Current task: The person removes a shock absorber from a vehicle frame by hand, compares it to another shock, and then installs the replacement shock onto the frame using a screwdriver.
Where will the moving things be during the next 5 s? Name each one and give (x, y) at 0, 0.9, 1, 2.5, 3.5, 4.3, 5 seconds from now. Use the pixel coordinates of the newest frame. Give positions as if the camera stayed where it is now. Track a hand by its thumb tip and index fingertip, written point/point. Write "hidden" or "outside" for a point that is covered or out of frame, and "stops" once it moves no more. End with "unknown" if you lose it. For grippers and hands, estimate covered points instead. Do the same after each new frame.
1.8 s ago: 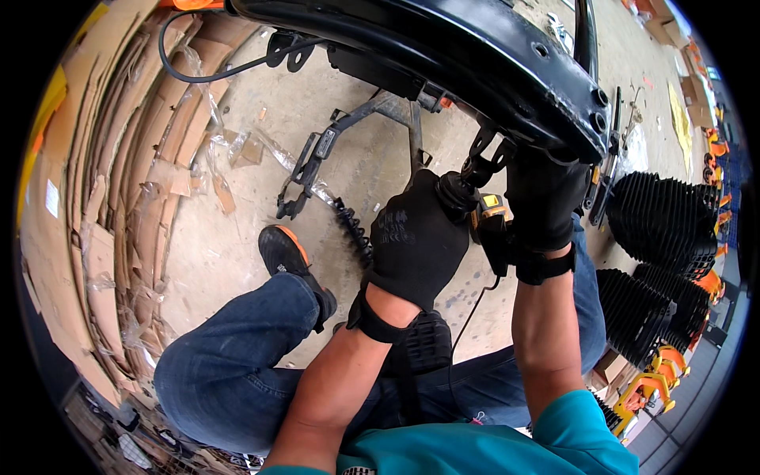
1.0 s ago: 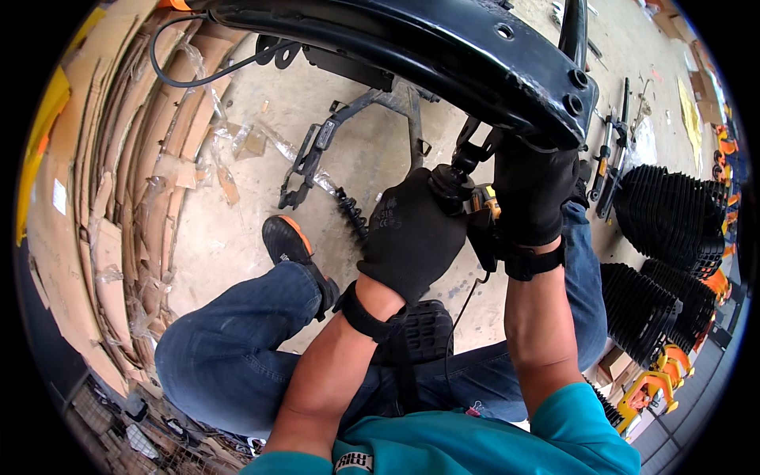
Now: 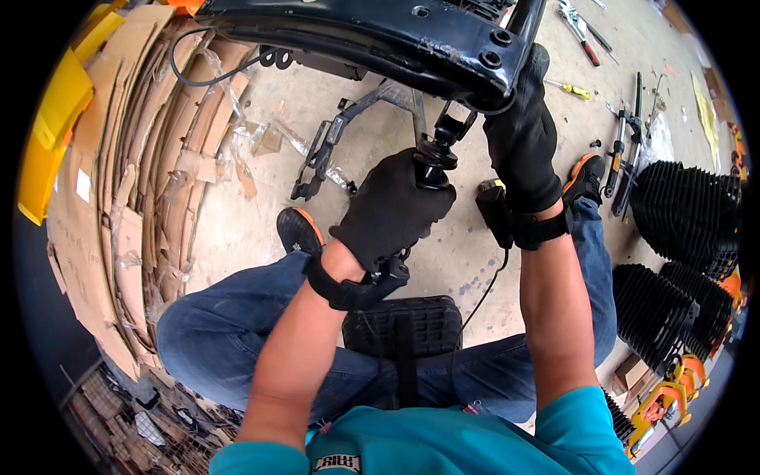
black coil-spring shock absorber: (418, 204) (425, 238) (425, 238) (413, 199) (424, 238) (421, 244) (411, 255)
left hand: (452, 190)/(442, 181) (457, 197)/(448, 199) (457, 196)/(448, 197) (453, 175)/(451, 156) (448, 213)/(438, 209) (443, 226)/(428, 216) (438, 242)/(413, 228)
right hand: (485, 105)/(492, 57) (486, 95)/(479, 56) (487, 93)/(481, 55) (493, 98)/(493, 64) (627, 227)/(611, 209) (672, 173)/(674, 162) (572, 105)/(572, 86)

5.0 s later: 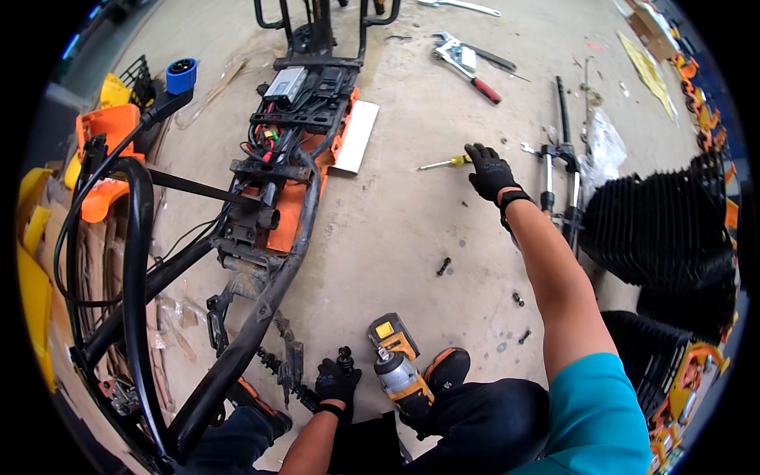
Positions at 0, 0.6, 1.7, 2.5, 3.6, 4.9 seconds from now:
black coil-spring shock absorber: (343, 382) (345, 385) (335, 399) stops
yellow-handled screwdriver: (450, 163) (470, 218) outside outside outside (140, 446)
left hand: (360, 372)/(334, 363) (365, 373)/(342, 359) (271, 394)/(299, 372) (234, 442)/(251, 449) (189, 443)/(140, 393) (79, 332)/(70, 294)
right hand: (476, 174)/(470, 148) (499, 232)/(499, 225) outside/(222, 467) outside outside (155, 473)/(135, 458)

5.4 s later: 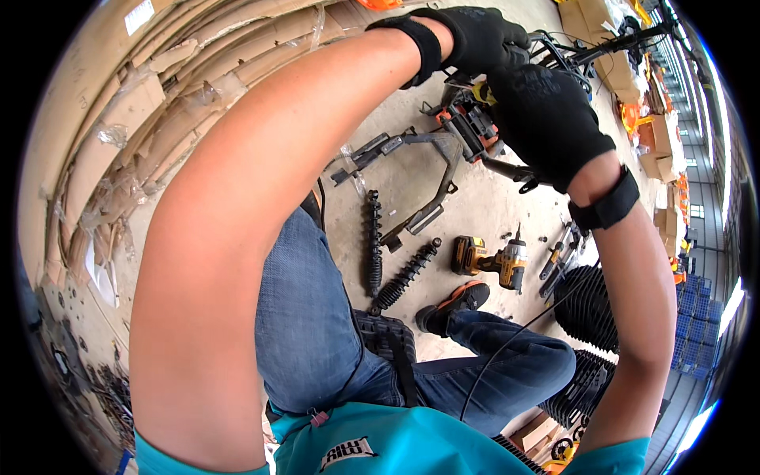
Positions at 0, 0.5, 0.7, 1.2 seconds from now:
yellow-handled screwdriver: (481, 90) (474, 220) (440, 269) (423, 273)
left hand: (520, 64)/(521, 45) (512, 55)/(509, 40) (528, 77)/(527, 57) (532, 94)/(526, 70)
right hand: (508, 102)/(502, 91) (461, 249)/(461, 246) (427, 280)/(429, 285) (393, 270)/(401, 277)

